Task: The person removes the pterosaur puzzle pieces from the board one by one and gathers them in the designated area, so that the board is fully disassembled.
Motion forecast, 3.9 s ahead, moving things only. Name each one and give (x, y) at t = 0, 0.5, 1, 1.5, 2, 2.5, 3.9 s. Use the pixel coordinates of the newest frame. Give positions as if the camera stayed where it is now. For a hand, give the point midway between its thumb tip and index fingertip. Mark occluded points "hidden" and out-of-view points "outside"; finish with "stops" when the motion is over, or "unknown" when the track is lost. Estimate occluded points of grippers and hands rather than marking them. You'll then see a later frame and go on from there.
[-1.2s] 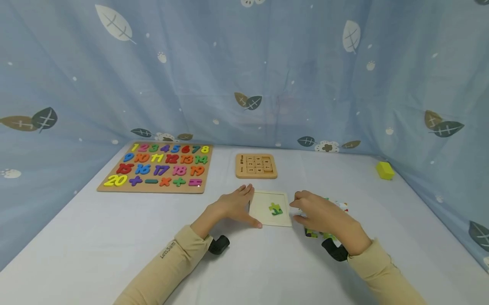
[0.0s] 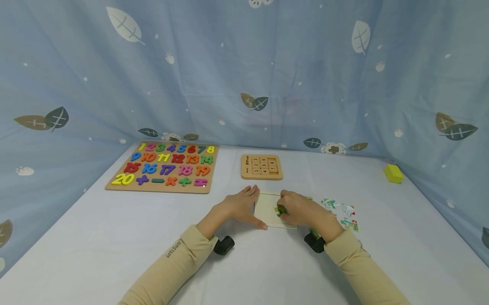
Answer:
green jigsaw corner piece: (281, 209) (284, 210) (295, 210) (315, 216) (336, 223) (352, 232) (357, 241)
right hand: (282, 216) (285, 219) (296, 219) (312, 223) (333, 232) (347, 240) (348, 234)

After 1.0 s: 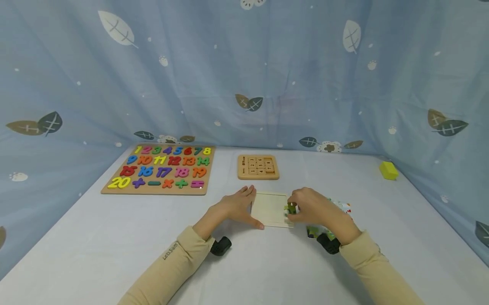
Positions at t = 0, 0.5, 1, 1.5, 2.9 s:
green jigsaw corner piece: (291, 208) (311, 214) (332, 221) (347, 229) (352, 238)
right hand: (292, 218) (308, 222) (329, 230) (343, 237) (344, 231)

